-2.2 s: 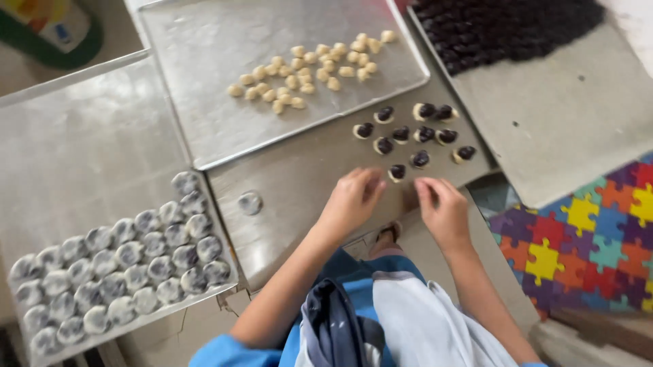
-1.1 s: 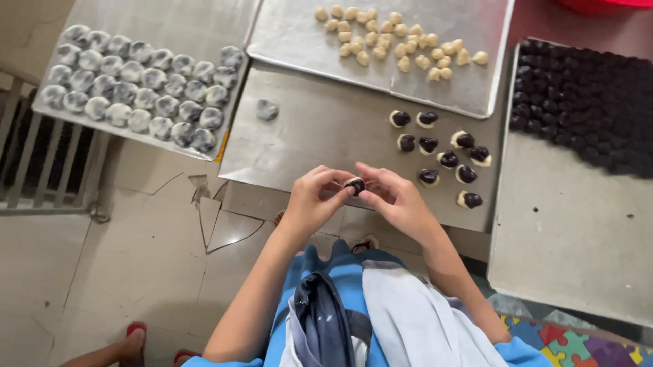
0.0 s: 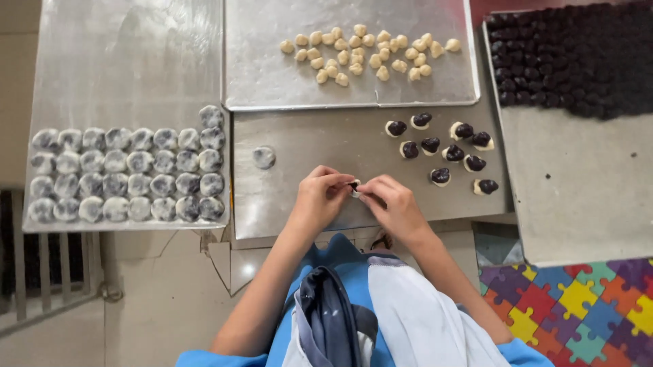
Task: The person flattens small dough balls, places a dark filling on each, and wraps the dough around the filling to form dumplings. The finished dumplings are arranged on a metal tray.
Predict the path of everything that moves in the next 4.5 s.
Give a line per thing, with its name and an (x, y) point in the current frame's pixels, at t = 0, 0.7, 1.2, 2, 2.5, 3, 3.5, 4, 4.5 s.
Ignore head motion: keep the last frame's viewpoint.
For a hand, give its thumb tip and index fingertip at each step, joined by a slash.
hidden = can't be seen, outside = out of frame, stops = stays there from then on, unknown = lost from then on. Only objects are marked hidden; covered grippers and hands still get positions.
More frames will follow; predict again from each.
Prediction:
dough dumpling with dark filling: (354, 188) (348, 191) (349, 182) (283, 151) stops
dough dumpling with dark filling: (440, 176) (440, 176) (440, 176) (433, 186) (395, 204) (376, 202) (371, 196) (375, 193) (375, 190)
left hand: (350, 191)/(350, 178) (351, 205)/(340, 181) (352, 187)/(349, 175) (326, 197)/(326, 189) (399, 215)/(394, 198) (379, 203)/(376, 196) (370, 188)/(373, 182) (373, 192)/(376, 179) (374, 200)/(380, 189)
right hand: (359, 199)/(359, 190) (359, 187)/(359, 178) (347, 187)/(376, 191) (437, 193)/(442, 182) (404, 215)/(399, 194) (382, 203)/(378, 190) (381, 203)/(379, 194) (386, 198)/(383, 192) (381, 193)/(378, 191)

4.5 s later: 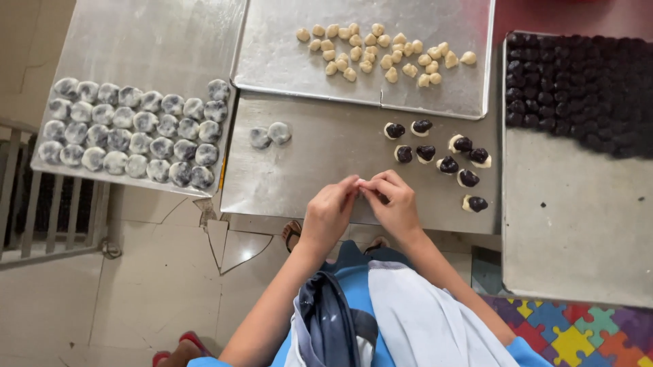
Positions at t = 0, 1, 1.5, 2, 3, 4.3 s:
dough dumpling with dark filling: (360, 185) (364, 191) (261, 162) stops
dough dumpling with dark filling: (403, 154) (403, 154) (395, 167) (365, 198) (369, 202) (366, 190)
left hand: (354, 192)/(360, 181) (353, 196)/(354, 184) (303, 210)/(301, 189) (362, 208)/(365, 189) (365, 195)/(367, 188) (358, 197)/(360, 195)
right hand: (362, 187)/(360, 185) (405, 141)/(407, 141) (394, 175)/(400, 162) (369, 200)/(363, 187) (369, 209)/(372, 196) (366, 197)/(362, 191)

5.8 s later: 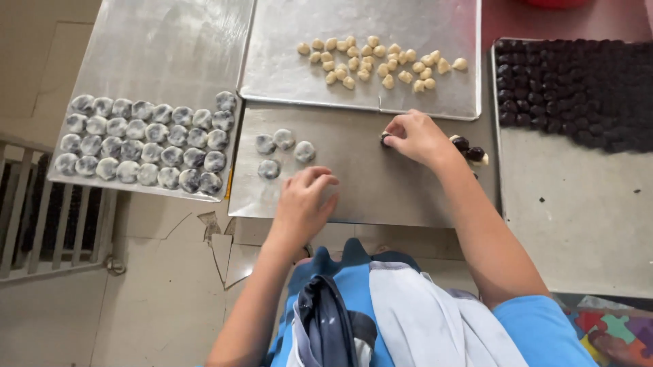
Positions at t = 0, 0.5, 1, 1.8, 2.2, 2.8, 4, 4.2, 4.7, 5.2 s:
dough dumpling with dark filling: (388, 140) (365, 175) (372, 204) (373, 209) (372, 203) (372, 194) (370, 204) (374, 200) (364, 194) (311, 141)
left hand: (333, 195)/(335, 183) (362, 183)/(363, 166) (368, 203)/(370, 193) (367, 207)/(371, 202) (370, 201)/(370, 194) (368, 200)/(373, 174) (373, 208)/(371, 194) (366, 196)/(370, 183) (355, 196)/(355, 183) (372, 209)/(372, 197)
right hand: (388, 144)/(390, 135) (365, 183)/(363, 159) (375, 206)/(374, 194) (378, 217)/(377, 213) (379, 214)/(379, 208) (377, 202)/(373, 192) (366, 205)/(389, 215) (364, 199)/(392, 212) (427, 148)/(436, 154) (405, 158)/(420, 153)

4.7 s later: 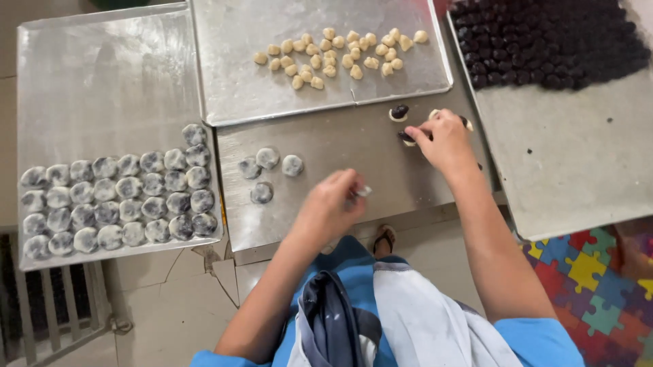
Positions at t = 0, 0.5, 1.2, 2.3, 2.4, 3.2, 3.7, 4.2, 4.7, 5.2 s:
dough dumpling with dark filling: (362, 191) (294, 152) stops
dough dumpling with dark filling: (407, 138) (406, 141) (370, 202) (348, 202) (346, 202) (347, 199) (348, 195) (347, 196) (339, 195) (354, 199)
left hand: (358, 199)/(355, 187) (379, 208)/(376, 196) (365, 209)/(366, 195) (342, 196)/(340, 191) (343, 198)/(342, 192) (356, 212)/(341, 194) (344, 200)/(347, 184) (342, 205)/(341, 177) (355, 208)/(350, 187) (365, 211)/(362, 198)
right hand: (411, 129)/(421, 132) (393, 145)/(408, 136) (370, 208)/(366, 192) (351, 209)/(347, 198) (351, 207)/(350, 201) (359, 207)/(355, 198) (351, 195)/(350, 194) (354, 185)/(370, 193) (346, 196)/(370, 192) (410, 106)/(409, 113)

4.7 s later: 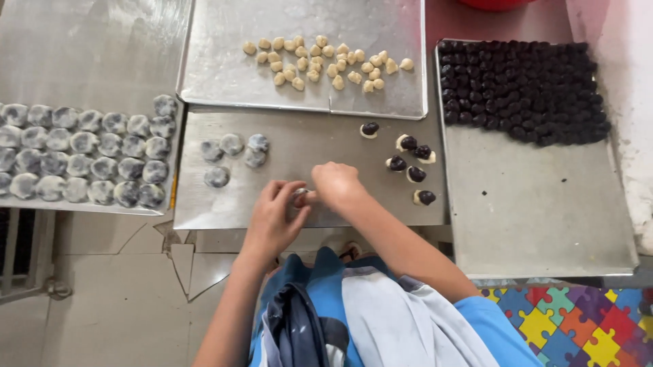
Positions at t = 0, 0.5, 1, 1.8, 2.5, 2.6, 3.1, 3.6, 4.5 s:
dough dumpling with dark filling: (299, 196) (311, 202) (284, 176) (235, 129) stops
dough dumpling with dark filling: (369, 129) (369, 129) (354, 133) (341, 171) (342, 197) (336, 195) (336, 193) (336, 188) (334, 183)
left hand: (304, 208)/(303, 186) (312, 212)/(311, 199) (234, 140)/(235, 126) (339, 172)/(343, 157) (339, 203)/(335, 192) (332, 197)/(330, 190) (335, 198)/(332, 186) (329, 190)/(333, 175) (329, 193)/(329, 187)
right hand: (301, 196)/(325, 196) (381, 123)/(380, 130) (349, 144)/(358, 135) (343, 175)/(344, 154) (347, 196)/(347, 191) (343, 201)/(342, 193) (342, 198)/(343, 190) (332, 207)/(337, 190) (336, 190)/(332, 187)

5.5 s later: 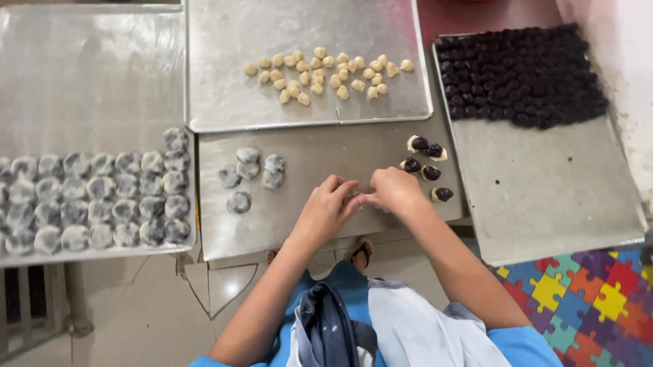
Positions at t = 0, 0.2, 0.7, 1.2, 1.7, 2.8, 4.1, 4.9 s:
dough dumpling with dark filling: (354, 199) (360, 201) (334, 190) (260, 180) stops
dough dumpling with dark filling: (410, 165) (409, 166) (407, 169) (373, 196) (380, 210) (339, 215) (352, 203) (350, 199)
left hand: (359, 200)/(356, 187) (356, 201)/(357, 192) (328, 198)/(331, 185) (357, 212)/(357, 190) (379, 217)/(375, 203) (335, 216)/(334, 211) (352, 212)/(343, 193) (345, 203)/(347, 200)
right hand: (359, 199)/(379, 208) (396, 169)/(399, 170) (412, 170)/(410, 159) (378, 204)/(372, 185) (381, 221)/(378, 206) (343, 211)/(342, 209) (359, 212)/(354, 190) (354, 204)/(353, 202)

